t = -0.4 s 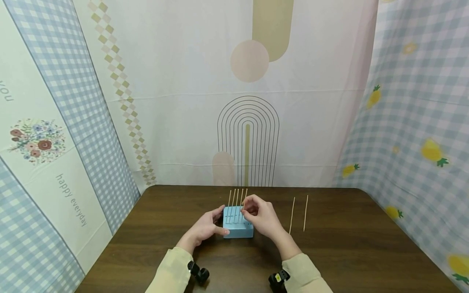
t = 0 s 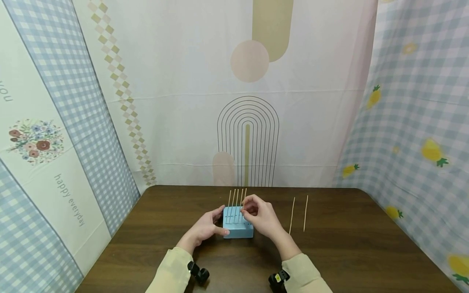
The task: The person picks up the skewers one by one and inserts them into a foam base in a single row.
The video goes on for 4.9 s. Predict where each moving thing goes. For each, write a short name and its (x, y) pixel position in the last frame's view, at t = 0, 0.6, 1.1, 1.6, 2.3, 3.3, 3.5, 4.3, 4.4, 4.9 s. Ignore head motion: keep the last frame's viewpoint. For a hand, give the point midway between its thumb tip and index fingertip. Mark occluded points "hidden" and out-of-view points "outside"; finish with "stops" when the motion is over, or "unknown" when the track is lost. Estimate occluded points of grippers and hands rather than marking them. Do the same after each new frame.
right hand: (244, 208) (244, 209) (242, 211) (241, 213) (243, 212) (279, 205) (296, 206) (306, 215) stops

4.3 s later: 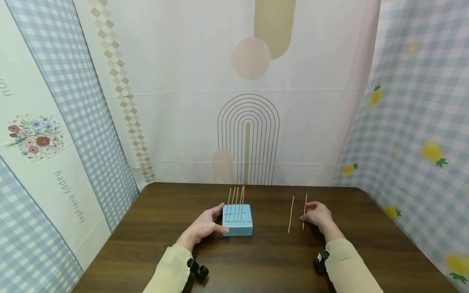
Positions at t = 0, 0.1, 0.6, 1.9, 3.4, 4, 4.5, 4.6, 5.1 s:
thin wooden skewer: (305, 212) (305, 212) (304, 211) (307, 208) (272, 197) (263, 193) (258, 195) (258, 195) (255, 198)
right hand: (305, 212) (305, 212) (306, 213) (308, 205) (272, 195) (263, 195) (257, 197) (257, 197) (254, 199)

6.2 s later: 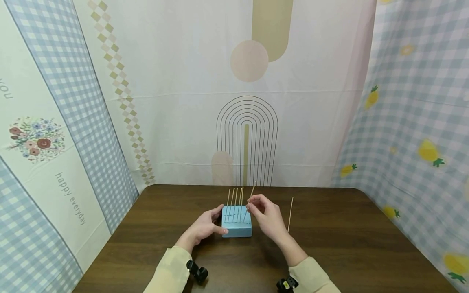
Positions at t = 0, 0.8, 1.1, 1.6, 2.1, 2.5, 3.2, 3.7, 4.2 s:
right hand: (249, 204) (248, 206) (247, 206) (246, 209) (246, 211) (247, 211) (252, 212) (272, 212) (287, 214)

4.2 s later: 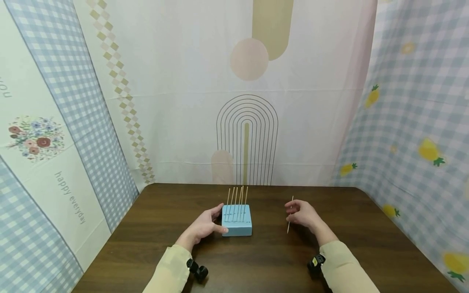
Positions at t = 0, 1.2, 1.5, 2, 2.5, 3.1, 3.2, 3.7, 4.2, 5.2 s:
thin wooden skewer: (290, 215) (285, 214) (285, 214) (289, 212) (287, 210) (276, 206) (274, 206) (268, 203) (266, 195) (258, 195)
right hand: (287, 213) (290, 214) (291, 215) (292, 212) (287, 209) (277, 206) (276, 205) (270, 201) (265, 196) (258, 198)

